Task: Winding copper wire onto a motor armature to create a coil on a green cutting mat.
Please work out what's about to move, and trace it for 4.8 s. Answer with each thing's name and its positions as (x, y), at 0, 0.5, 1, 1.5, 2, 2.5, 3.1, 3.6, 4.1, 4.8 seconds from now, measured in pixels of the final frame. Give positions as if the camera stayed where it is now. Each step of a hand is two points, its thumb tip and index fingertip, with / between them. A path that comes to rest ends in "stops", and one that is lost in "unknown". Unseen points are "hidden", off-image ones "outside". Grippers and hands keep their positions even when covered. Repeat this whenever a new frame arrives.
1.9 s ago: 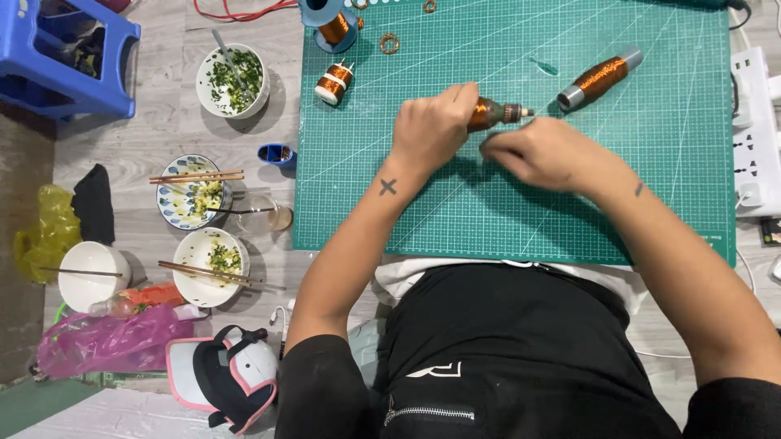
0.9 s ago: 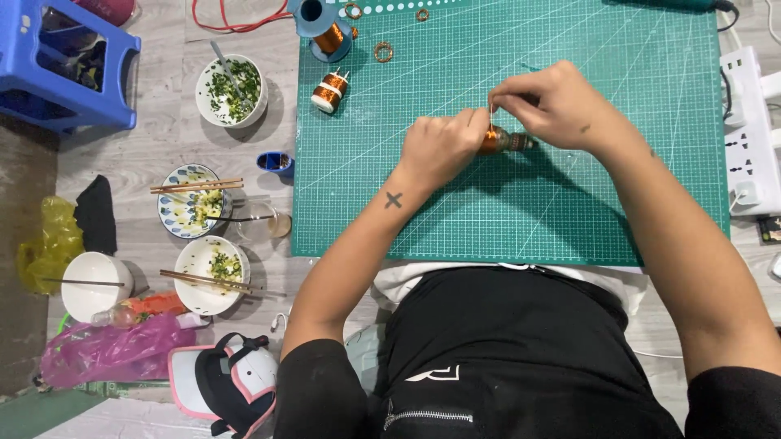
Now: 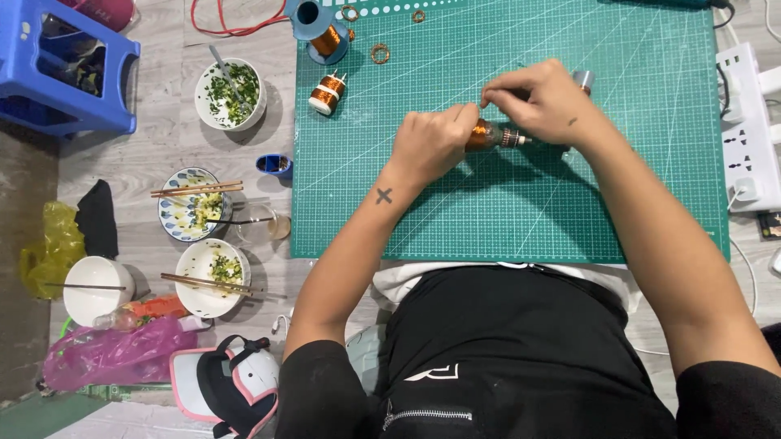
motor armature with copper windings: (478, 134) (448, 100) (470, 142) (475, 143) (439, 96) (442, 94) stops
left hand: (468, 120)/(465, 115) (435, 111)/(435, 100) (466, 136)/(452, 129) (480, 144)/(488, 117) (471, 94)/(464, 81) (472, 88)/(464, 80) (472, 87)/(464, 79) (473, 85)/(463, 88) (469, 82)/(467, 86) (468, 82)/(467, 80)
right hand: (493, 99)/(485, 97) (483, 138)/(472, 139) (489, 123)/(480, 119) (495, 112)/(489, 126) (502, 111)/(493, 97) (487, 121)/(490, 111) (479, 128)/(491, 102) (488, 94)/(489, 84) (502, 79)/(493, 77) (491, 113)/(495, 118)

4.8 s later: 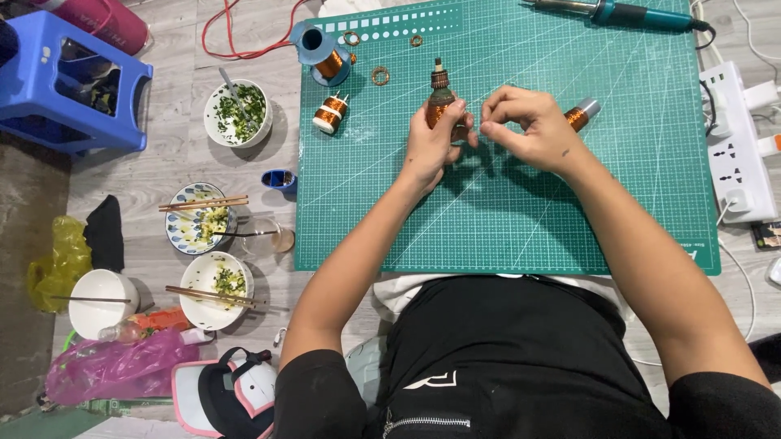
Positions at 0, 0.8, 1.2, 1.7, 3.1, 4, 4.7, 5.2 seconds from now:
motor armature with copper windings: (441, 112) (446, 113) (449, 116) (445, 117) (448, 117) (459, 122) (457, 121) (451, 114)
left hand: (462, 102)/(462, 100) (468, 111)/(468, 105) (470, 111)/(472, 106) (469, 111)/(470, 107) (470, 117)/(474, 109) (480, 124)/(483, 114) (481, 124)/(482, 112) (470, 115)/(474, 111)
right hand: (484, 130)/(488, 135) (488, 116)/(472, 100) (492, 116)/(484, 107) (515, 91)/(516, 83) (514, 111)/(512, 109) (507, 85)/(528, 96) (536, 70)/(541, 84) (526, 75)/(516, 61)

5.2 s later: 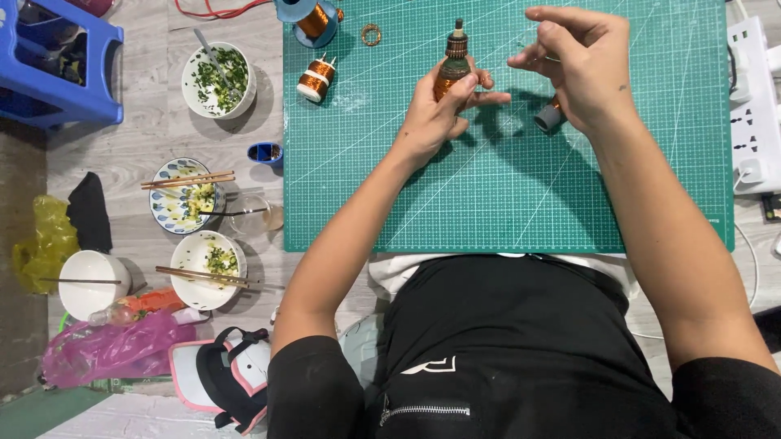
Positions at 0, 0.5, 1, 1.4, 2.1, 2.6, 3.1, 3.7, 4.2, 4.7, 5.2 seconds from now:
motor armature with copper windings: (451, 78) (443, 76) (447, 81) (436, 72) (434, 74) (437, 73) (435, 73) (436, 74) (415, 65) (424, 57) (431, 61)
left hand: (474, 79)/(478, 74) (468, 73)/(471, 67) (473, 74)/(474, 67) (462, 66)/(466, 59) (463, 68)/(467, 60) (463, 66)/(465, 64) (462, 66)/(463, 65) (461, 66)/(459, 61) (438, 56)/(444, 55) (431, 36)/(439, 45) (438, 37)/(445, 48)
right hand: (538, 29)/(528, 13) (529, 44)/(535, 38) (485, 81)/(486, 75) (501, 72)/(497, 67) (491, 77)/(492, 51) (503, 58)/(506, 52) (498, 89)/(504, 81) (507, 87)/(513, 79) (486, 151)/(488, 164) (363, 274)/(350, 288) (379, 254)/(378, 277)

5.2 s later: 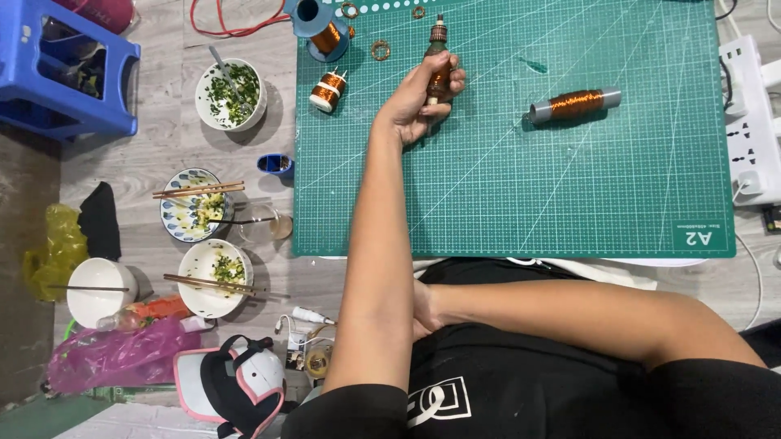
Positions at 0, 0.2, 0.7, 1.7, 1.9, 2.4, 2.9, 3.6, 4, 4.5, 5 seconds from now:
motor armature with copper windings: (438, 77) (438, 76) (441, 79) (454, 119) (449, 110) (443, 102) (450, 103) (445, 93) (440, 88) (441, 88) (426, 81)
left hand: (445, 55)/(451, 65) (447, 56)/(453, 65) (450, 58)/(456, 67) (465, 129)/(476, 124) (465, 119)/(476, 108) (460, 102)/(465, 99) (470, 103)/(474, 102) (470, 94)/(472, 92) (465, 89)/(466, 80) (469, 89)/(464, 84) (453, 75)/(451, 74)
right hand: (385, 261)/(384, 283) (383, 270)/(388, 295) (388, 277)/(406, 308) (492, 113)/(492, 105) (503, 118)/(495, 99) (497, 94)/(506, 94) (493, 84)/(495, 81) (498, 76)/(500, 74) (496, 81)/(498, 74) (497, 75)/(501, 71) (493, 90)/(499, 74)

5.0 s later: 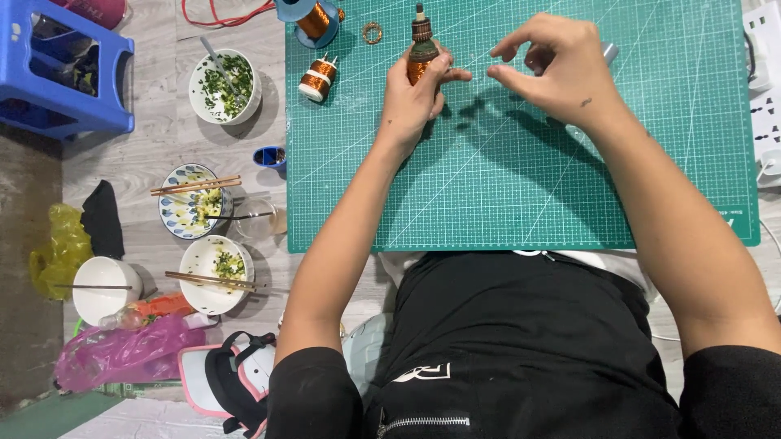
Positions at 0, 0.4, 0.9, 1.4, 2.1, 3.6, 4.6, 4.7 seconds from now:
motor armature with copper windings: (421, 65) (419, 63) (426, 67) (431, 68) (432, 68) (416, 65) (375, 54) (366, 54)
left hand: (449, 57)/(449, 56) (448, 54)/(447, 55) (454, 59)/(454, 55) (457, 59)/(458, 58) (457, 61)/(463, 64) (431, 49)/(444, 53) (373, 34)/(384, 38) (361, 33)/(371, 34)
right hand: (493, 71)/(499, 53) (494, 65)/(497, 57) (499, 64)/(500, 59) (475, 92)/(483, 65) (486, 64)/(476, 50) (493, 72)/(501, 63) (521, 38)/(520, 41) (528, 30)/(531, 29)

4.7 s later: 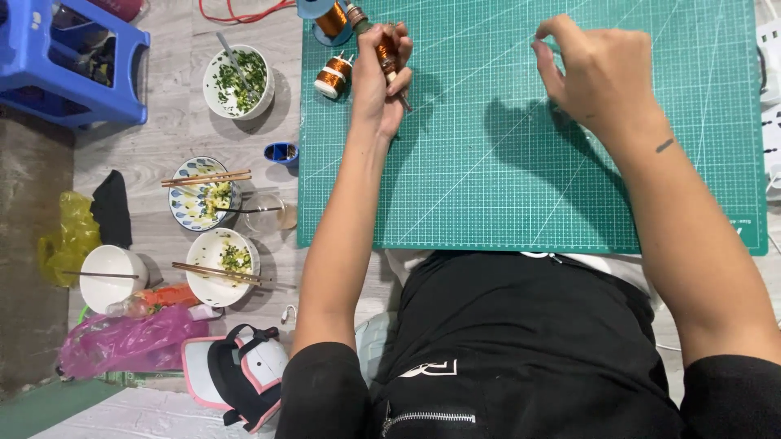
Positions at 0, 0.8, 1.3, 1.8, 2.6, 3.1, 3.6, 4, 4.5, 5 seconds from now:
motor armature with copper windings: (382, 51) (415, 52) (439, 67) (434, 62) (479, 101) (500, 117) (467, 75) (479, 96) (496, 119) (473, 83)
left hand: (378, 30)/(389, 32) (443, 44)/(445, 46) (469, 64)/(467, 59) (462, 59)/(456, 67) (476, 125)/(490, 78) (496, 128)/(506, 83) (472, 101)/(467, 52) (471, 124)/(481, 75) (483, 133)/(499, 90) (480, 105)/(474, 64)
right hand: (547, 33)/(550, 32) (511, 70)/(521, 11) (487, 71)/(472, 62) (490, 76)/(477, 85) (516, 88)/(514, 94) (524, 61)/(518, 58) (512, 103)/(500, 106) (505, 103)/(504, 106) (531, 74)/(520, 70) (512, 107)/(501, 110)

